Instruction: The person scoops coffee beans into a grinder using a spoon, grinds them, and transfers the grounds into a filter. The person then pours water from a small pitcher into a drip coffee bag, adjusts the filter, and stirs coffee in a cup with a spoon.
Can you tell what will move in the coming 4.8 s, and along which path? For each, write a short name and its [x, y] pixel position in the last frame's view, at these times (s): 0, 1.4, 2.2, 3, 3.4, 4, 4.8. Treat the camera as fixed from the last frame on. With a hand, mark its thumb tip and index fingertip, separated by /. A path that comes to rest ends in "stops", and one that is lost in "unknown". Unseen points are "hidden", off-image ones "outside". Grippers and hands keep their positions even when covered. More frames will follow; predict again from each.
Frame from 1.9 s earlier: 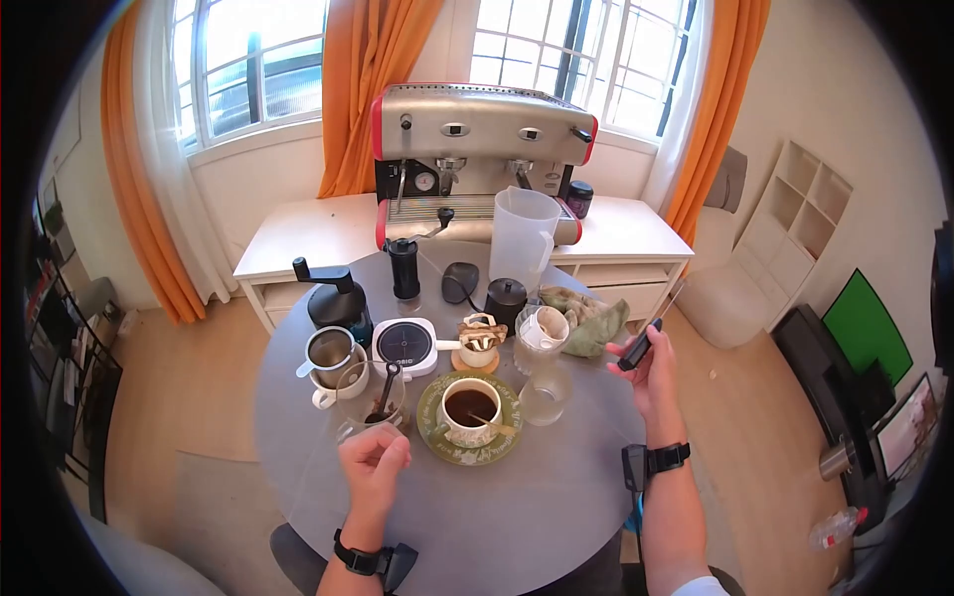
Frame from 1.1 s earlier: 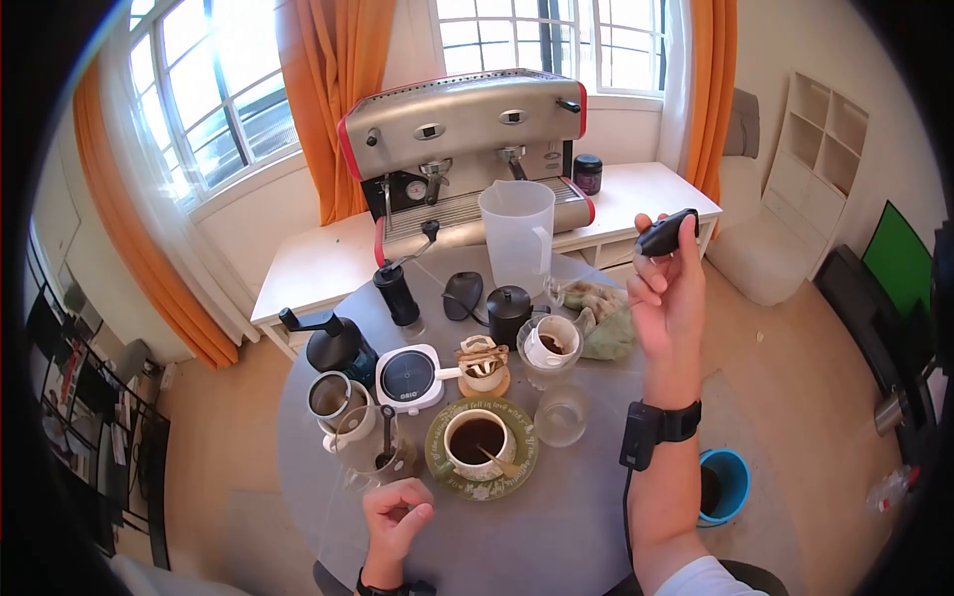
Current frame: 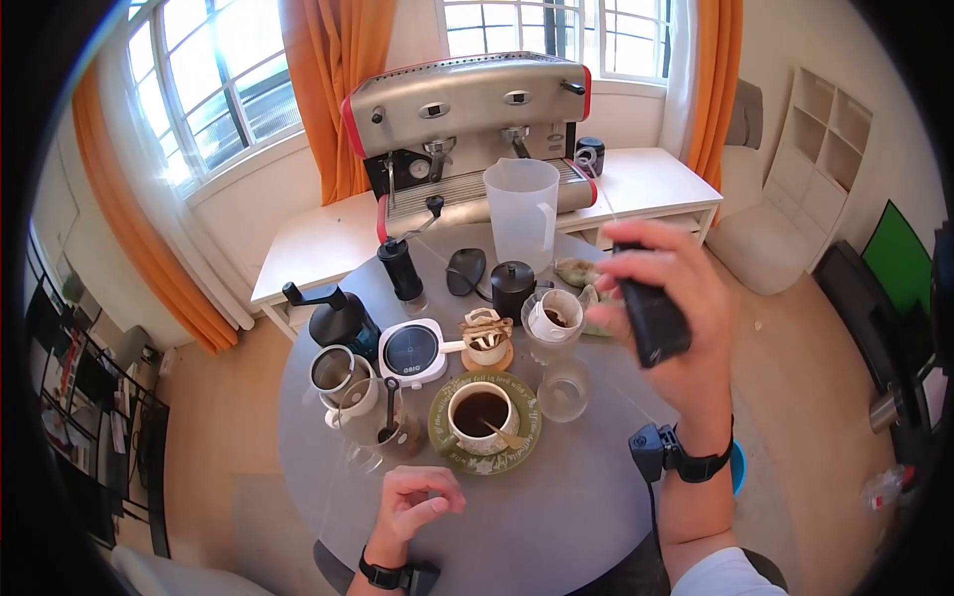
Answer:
black handheld milk frother: [650, 308] [615, 391] stops
small black gooseneck kettle: [511, 286] [511, 286] [631, 248] [580, 263] [580, 270] [573, 269] [573, 282]
left hand: [447, 501]/[452, 499] [455, 502]/[459, 500] [454, 499]/[456, 499] [454, 475]/[454, 485] stops
right hand: [603, 300]/[630, 251] [596, 272]/[589, 276] [680, 231]/[684, 249] [593, 223]/[620, 219] [589, 232]/[612, 230] [590, 232]/[615, 235] [587, 245]/[608, 247]

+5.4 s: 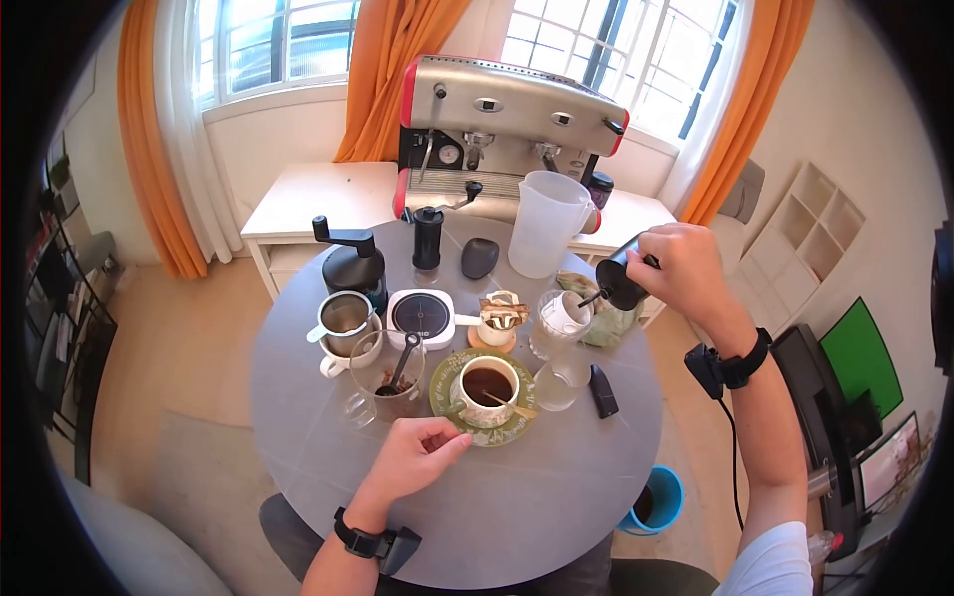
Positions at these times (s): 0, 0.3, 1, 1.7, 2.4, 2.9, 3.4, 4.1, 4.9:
small black gooseneck kettle: [625, 277] [632, 274] [655, 269] [540, 275] [532, 282] stops
right hand: [637, 257]/[649, 262] [645, 252]/[653, 258] [668, 249]/[680, 252] [571, 269]/[571, 278] [584, 301]/[586, 272] [567, 326]/[585, 275] [560, 329]/[576, 273] [557, 320]/[586, 276] [559, 317]/[585, 277]

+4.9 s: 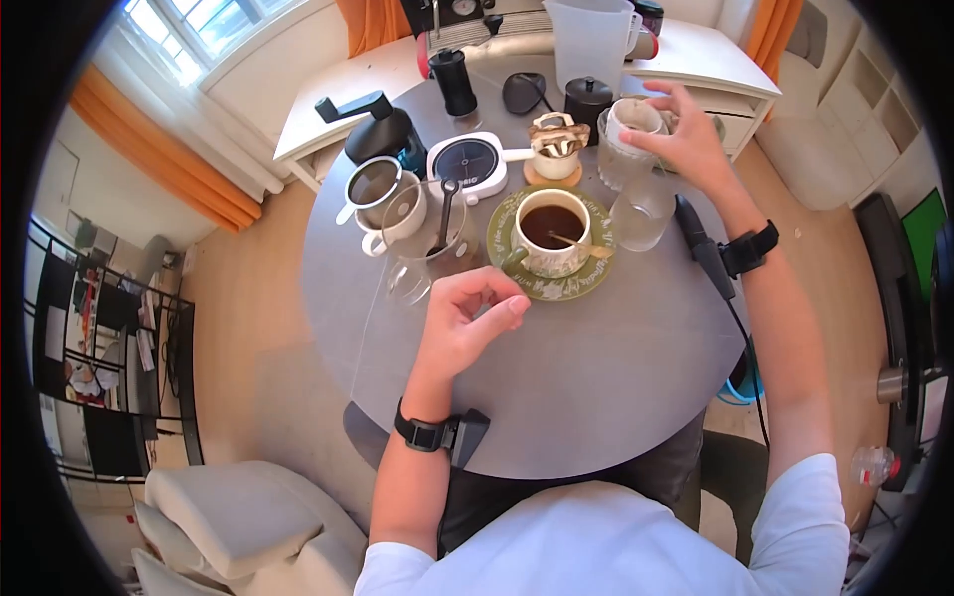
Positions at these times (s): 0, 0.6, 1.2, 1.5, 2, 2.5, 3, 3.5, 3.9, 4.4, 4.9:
black handheld milk frother: [689, 222] [689, 222] [689, 222] [688, 220] [755, 168] [766, 69] [742, 23] [697, 28] [689, 27] stops
right hand: [624, 134]/[647, 88] [624, 132]/[647, 87] [680, 157]/[697, 130] [678, 235]/[697, 211] [757, 169]/[749, 157] [785, 78]/[758, 51] [734, 2]/[742, 3] [662, 37]/outside [652, 39]/outside [643, 37]/outside [649, 37]/[674, 4]

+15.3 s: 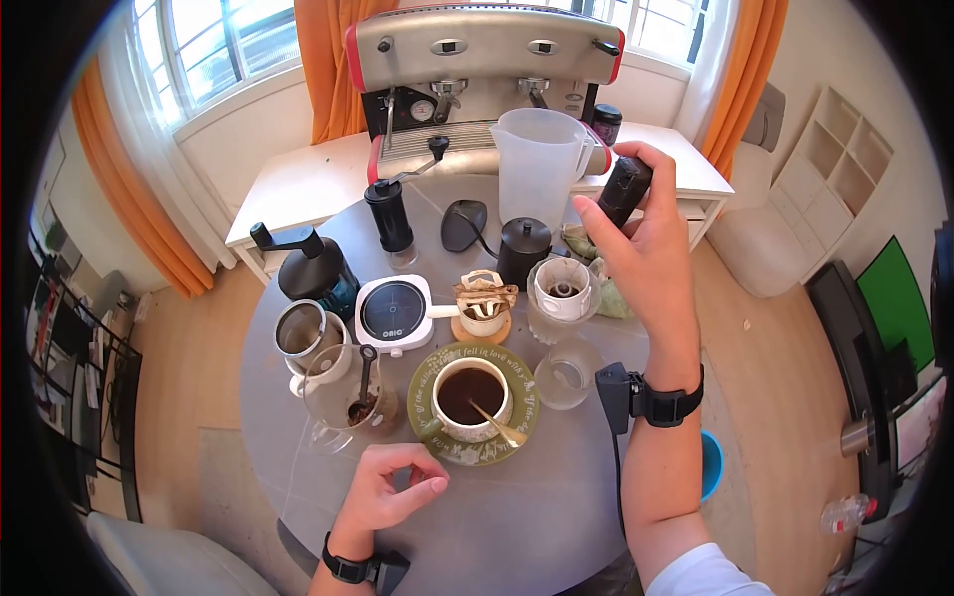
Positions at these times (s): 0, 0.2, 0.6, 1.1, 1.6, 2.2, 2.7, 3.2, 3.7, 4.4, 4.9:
right hand: [585, 197]/[623, 153] [584, 196]/[622, 152] [584, 199]/[624, 154] [587, 197]/[625, 154] [602, 187]/[636, 133] [586, 206]/[623, 152] [578, 220]/[617, 153] [579, 221]/[617, 151] [577, 218]/[617, 149] [581, 214]/[622, 145] [574, 219]/[611, 150]

